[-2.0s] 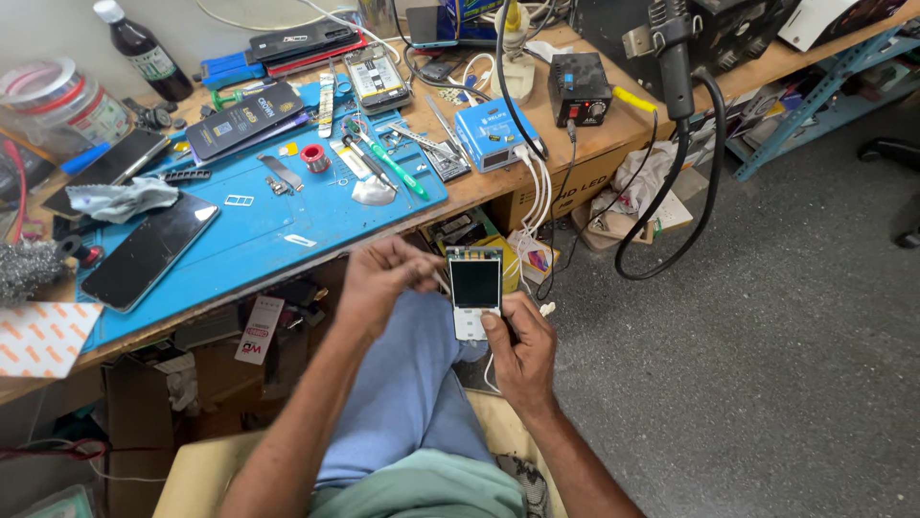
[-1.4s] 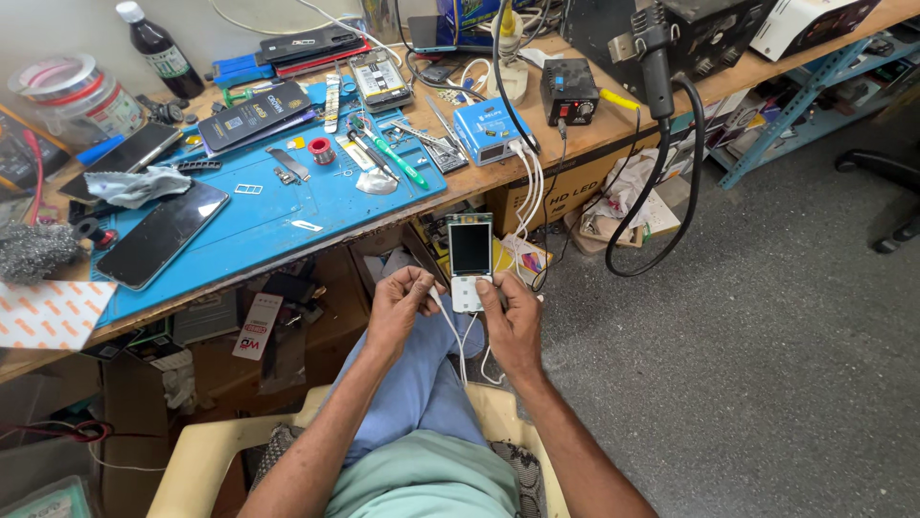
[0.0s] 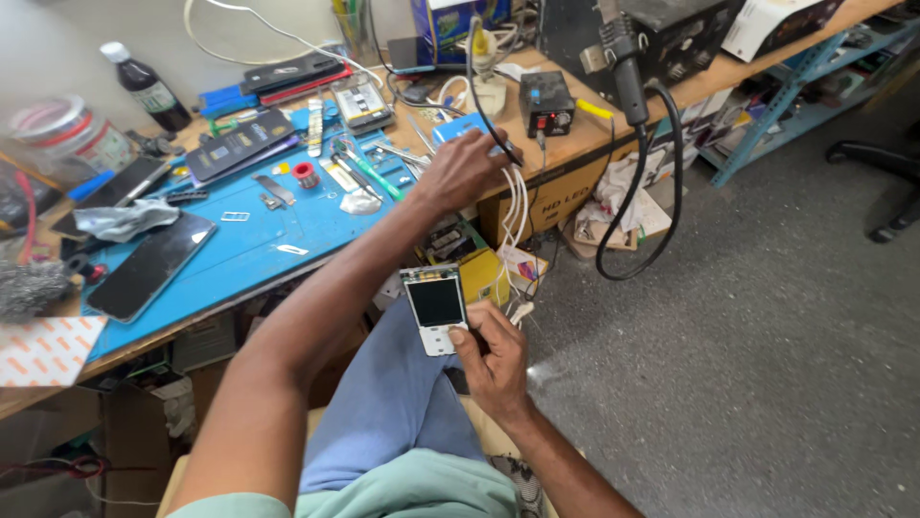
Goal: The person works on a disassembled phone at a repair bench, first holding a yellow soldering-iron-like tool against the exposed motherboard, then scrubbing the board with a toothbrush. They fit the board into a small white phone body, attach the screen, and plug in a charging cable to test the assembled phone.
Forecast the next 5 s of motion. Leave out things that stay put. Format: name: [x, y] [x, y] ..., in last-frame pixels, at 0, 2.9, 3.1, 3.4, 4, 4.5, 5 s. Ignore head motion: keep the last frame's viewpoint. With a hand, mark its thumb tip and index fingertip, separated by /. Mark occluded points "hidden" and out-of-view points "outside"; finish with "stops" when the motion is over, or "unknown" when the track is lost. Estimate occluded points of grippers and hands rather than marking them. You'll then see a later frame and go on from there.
small white phone with exposed board and screen: [437, 308] [442, 292] [447, 286] [441, 289] [380, 265] [370, 283] [366, 284]
white charging cable: [512, 273] [473, 263] [477, 252] [472, 259] [447, 341] [481, 290] [462, 294]
right hand: [452, 325]/[453, 325] [452, 305]/[456, 309] [456, 299]/[460, 309] [448, 302]/[453, 316] [454, 298]/[456, 274] [434, 320]/[429, 312] [427, 322]/[424, 313]

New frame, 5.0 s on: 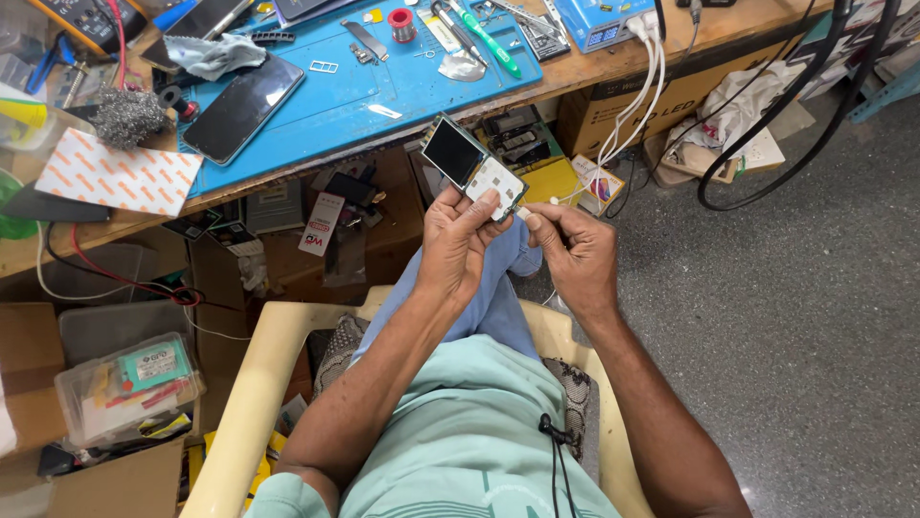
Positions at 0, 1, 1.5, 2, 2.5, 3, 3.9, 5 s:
small white phone with exposed board and screen: [471, 167] [523, 171] [524, 176] [530, 171] [523, 173] [523, 177] [540, 168] [534, 171]
white charging cable: [575, 194] [533, 281] stops
left hand: [490, 195]/[487, 176] [520, 204]/[524, 186] [517, 205]/[517, 195] [521, 201]/[521, 188] [517, 207]/[518, 188] [516, 210]/[517, 192] [470, 177]/[467, 157] [374, 22]/[367, 30]
right hand: [530, 219]/[526, 210] [530, 207]/[530, 189] [529, 207]/[526, 197] [534, 202]/[532, 186] [531, 206]/[532, 191] [526, 209]/[527, 190] [539, 202]/[541, 181] [533, 205]/[536, 182]

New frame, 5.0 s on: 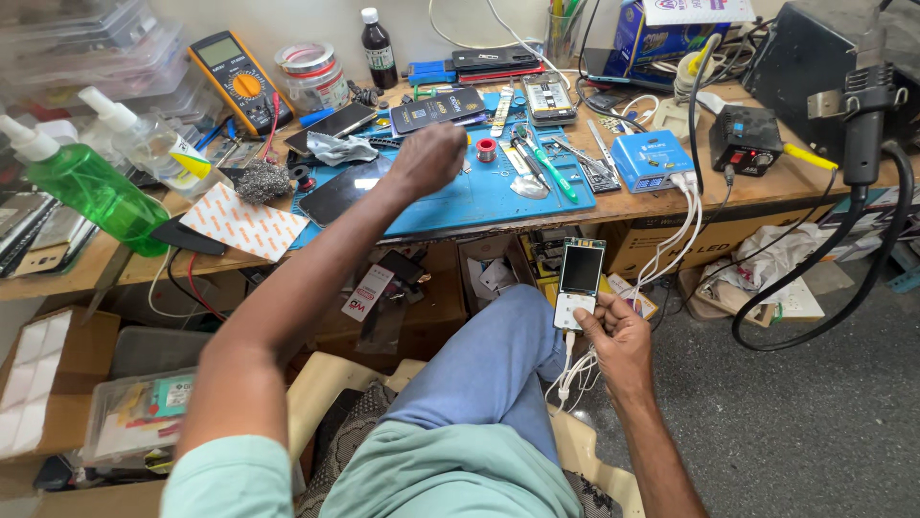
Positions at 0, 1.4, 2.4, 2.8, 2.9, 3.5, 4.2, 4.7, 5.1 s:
small white phone with exposed board and screen: [579, 283] [566, 287] [565, 289] [560, 290] [557, 287] [566, 284] [564, 282] [518, 257] [524, 258]
white charging cable: [566, 381] [561, 387] [562, 389] [561, 392] [560, 391] [562, 394] [563, 391] [570, 389] [574, 399]
left hand: [464, 146]/[457, 151] [557, 314]/[560, 302] [560, 316]/[563, 304] [555, 314]/[554, 310] [553, 312]/[552, 308] [557, 310]/[544, 319] [555, 310]/[550, 313] [526, 286]/[528, 272] [535, 285]/[538, 269]
right hand: [575, 313]/[580, 294] [566, 317]/[568, 302] [566, 315]/[567, 307] [562, 317]/[561, 310] [558, 319]/[557, 310] [561, 317]/[559, 312] [567, 314]/[562, 311] [547, 322]/[541, 321] [544, 321]/[541, 326]

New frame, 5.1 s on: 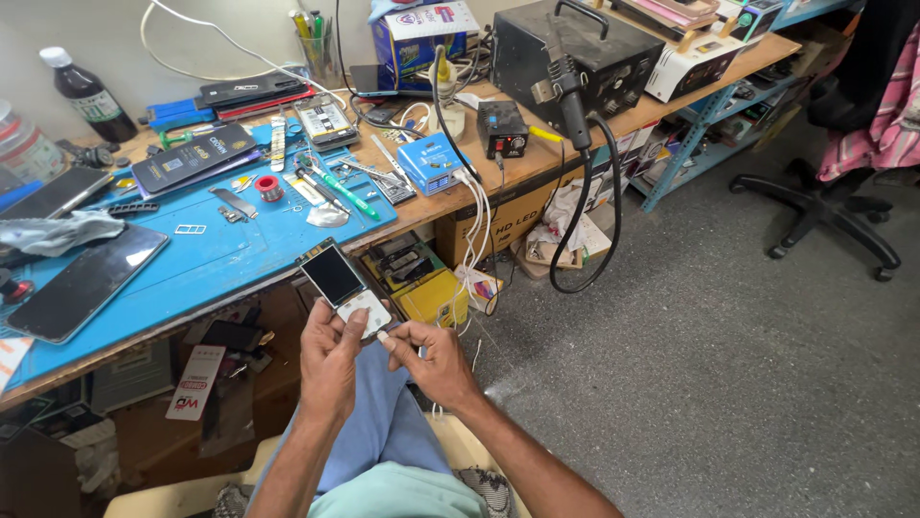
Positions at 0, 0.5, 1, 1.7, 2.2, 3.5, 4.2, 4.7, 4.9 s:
small white phone with exposed board and screen: [344, 288] [335, 277] [366, 284] [392, 311] [395, 320] [385, 280] [343, 279] [226, 296] [353, 326]
white charging cable: [437, 403] [413, 385] [417, 384] [418, 400] [419, 407] [414, 382] [431, 399] [393, 358] [413, 346]
left hand: [363, 310]/[361, 293] [352, 301]/[352, 281] [378, 306]/[378, 287] [396, 337]/[398, 320] [395, 347]/[382, 351] [391, 305]/[391, 295] [359, 306]/[358, 289] [237, 332]/[235, 302] [357, 362]/[367, 330]
right hand: [386, 341]/[386, 346] [525, 149]/[528, 140] [513, 137]/[514, 132] [420, 322]/[416, 304] [411, 342]/[413, 340] [400, 310]/[397, 299] [381, 328]/[378, 334] [367, 307]/[359, 302] [396, 267]/[392, 260]

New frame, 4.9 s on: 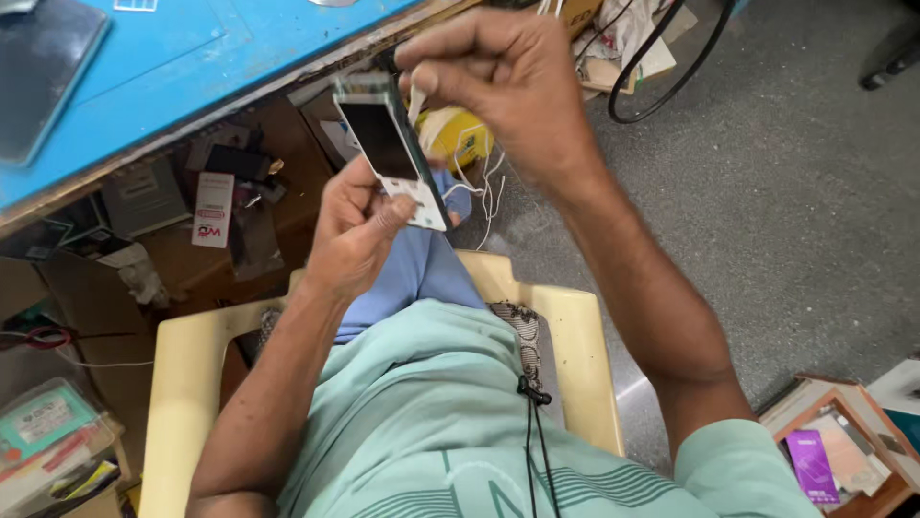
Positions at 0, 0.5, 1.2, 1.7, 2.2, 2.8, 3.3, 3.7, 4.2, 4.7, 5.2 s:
small white phone with exposed board and screen: [391, 151] [266, 129] [308, 132] [490, 213] [221, 145] [281, 152] [273, 136] [389, 186] [468, 199] [296, 125] [332, 123]
white charging cable: [467, 180] [422, 204] [419, 239] [501, 124] [417, 257] [418, 268] [401, 259] [408, 297] [418, 267] stops
white charging cable: hidden [519, 84] [633, 172] [531, 286] [522, 56] [533, 48] [510, 168] [624, 143] [535, 202] [560, 197] [569, 258]
left hand: [400, 197]/[408, 157] [300, 170]/[300, 133] [337, 173]/[338, 138] [482, 239]/[495, 202] [264, 200]/[269, 174] [306, 196]/[315, 164] [300, 183]/[307, 146] [390, 225]/[378, 162] [458, 228]/[470, 196] [323, 160]/[326, 132] [360, 161]/[359, 135]
right hand: [447, 66]/[440, 55] [500, 125]/[504, 115] [665, 264]/[652, 267] [551, 241]/[552, 238] [533, 110]/[523, 103] [483, 87]/[503, 56] [509, 242]/[515, 249] [643, 200]/[626, 203] [559, 250]/[557, 270] [746, 244]/[739, 237] [737, 137]/[730, 122]

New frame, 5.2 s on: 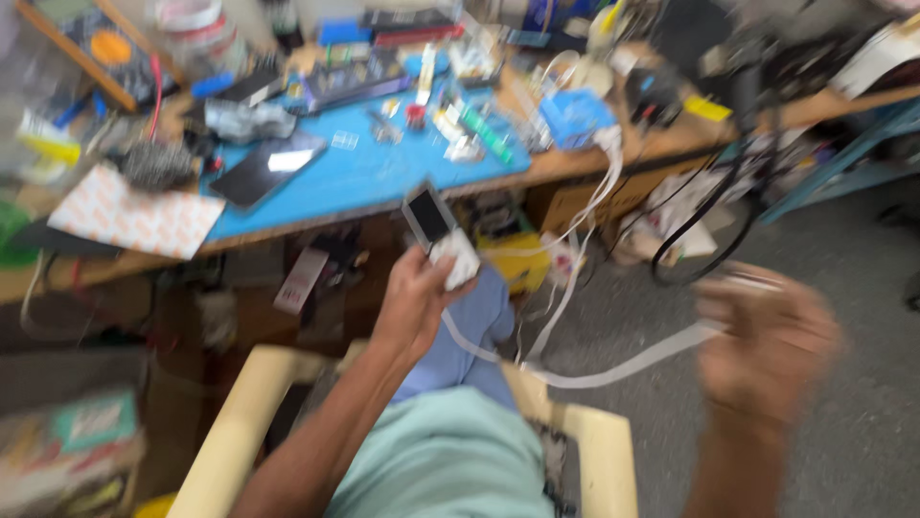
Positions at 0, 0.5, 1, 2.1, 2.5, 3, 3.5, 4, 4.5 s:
small white phone with exposed board and screen: [438, 235] [446, 241] [444, 245] [439, 249] [443, 248] [488, 256] [531, 239] [537, 234] [524, 236]
white charging cable: [467, 345] [467, 345] [467, 345] [467, 345] [467, 345] [467, 345] [508, 302] [511, 257] [587, 227]
white charging cable: [604, 377] [557, 261] [572, 271] [573, 275] [570, 273] [500, 345] [526, 341] [530, 335] [523, 342]
left hand: [451, 264]/[454, 247] [454, 256]/[456, 247] [456, 260]/[455, 252] [460, 265]/[454, 252] [463, 265]/[456, 252] [487, 282]/[488, 269] [475, 304]/[476, 301] [509, 242]/[523, 233] [511, 264]/[514, 250]
right hand: [746, 303]/[740, 291] [498, 288]/[496, 273] [494, 295]/[498, 279] [498, 298]/[493, 286] [497, 300]/[491, 286] [497, 286]/[496, 266] [534, 265]/[534, 248] [540, 258]/[541, 239] [527, 261]/[528, 243]

